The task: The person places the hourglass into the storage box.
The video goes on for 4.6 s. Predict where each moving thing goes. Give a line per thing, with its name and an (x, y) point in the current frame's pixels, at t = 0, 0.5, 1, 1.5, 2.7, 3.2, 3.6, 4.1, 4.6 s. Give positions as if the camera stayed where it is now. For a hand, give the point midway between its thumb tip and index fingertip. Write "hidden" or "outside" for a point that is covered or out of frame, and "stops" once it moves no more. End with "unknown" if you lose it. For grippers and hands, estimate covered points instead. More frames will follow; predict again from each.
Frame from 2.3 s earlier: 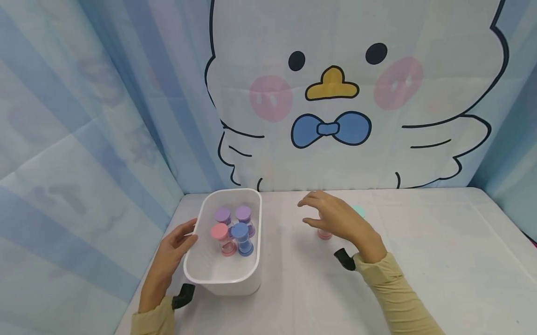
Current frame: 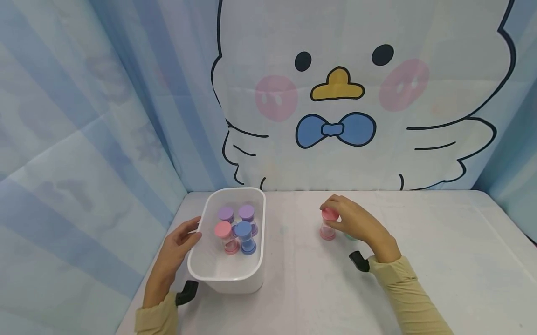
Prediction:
pink hourglass: (329, 224) (323, 223) (315, 217) (305, 215) (287, 206) (279, 201) (273, 204) (264, 206) (249, 212)
right hand: (325, 217) (319, 215) (312, 210) (302, 209) (283, 201) (274, 197) (269, 199) (259, 200) (244, 207)

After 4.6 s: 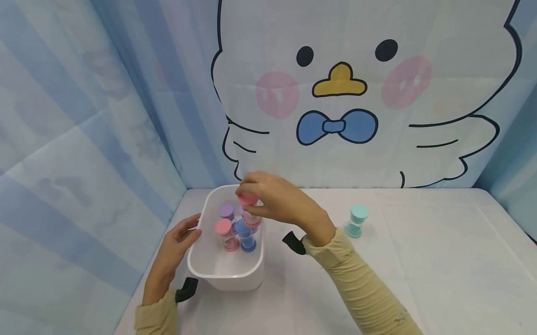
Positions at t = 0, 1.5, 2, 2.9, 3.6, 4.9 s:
pink hourglass: (250, 210) (219, 234) (218, 238) (219, 244) (225, 249) (226, 252)
right hand: (244, 204) (212, 225) (209, 228) (211, 236) (217, 242) (217, 244)

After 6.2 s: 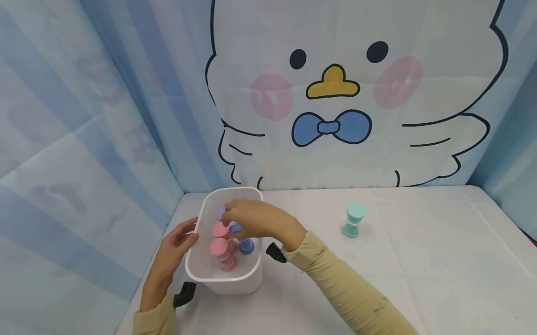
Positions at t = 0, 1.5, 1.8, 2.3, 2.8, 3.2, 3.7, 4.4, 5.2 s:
right hand: (231, 234) (271, 224) (283, 224) (297, 221) (309, 218) (319, 216) (332, 213) (342, 215) (348, 213)

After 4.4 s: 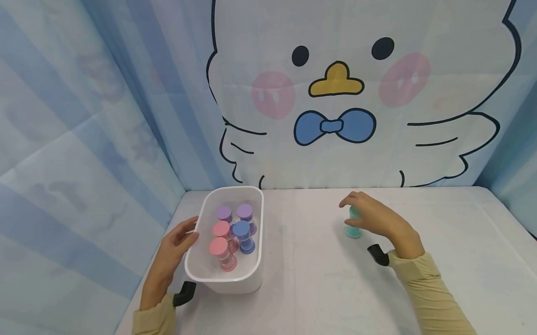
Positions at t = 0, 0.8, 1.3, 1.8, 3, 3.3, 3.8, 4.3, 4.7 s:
mint green hourglass: (355, 222) (353, 223) (344, 219) (332, 216) (303, 212) (298, 213) (284, 216) (278, 217) (272, 215)
right hand: (344, 215) (351, 214) (342, 210) (332, 206) (308, 205) (301, 206) (291, 208) (279, 210) (272, 209)

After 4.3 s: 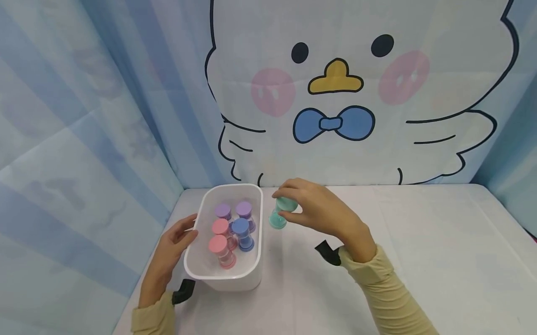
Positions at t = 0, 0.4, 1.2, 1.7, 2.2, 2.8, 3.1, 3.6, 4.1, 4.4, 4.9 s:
mint green hourglass: (282, 212) (275, 211) (257, 216) (250, 222) (246, 230) (242, 239) (244, 244) (244, 248) stops
right hand: (279, 208) (272, 206) (252, 210) (246, 217) (241, 225) (236, 235) (237, 239) (235, 245) stops

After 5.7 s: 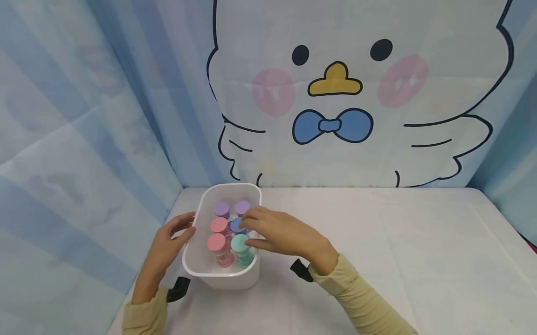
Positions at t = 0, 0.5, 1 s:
left hand: (199, 220) (196, 216) (215, 211)
right hand: (246, 237) (268, 227) (291, 219)

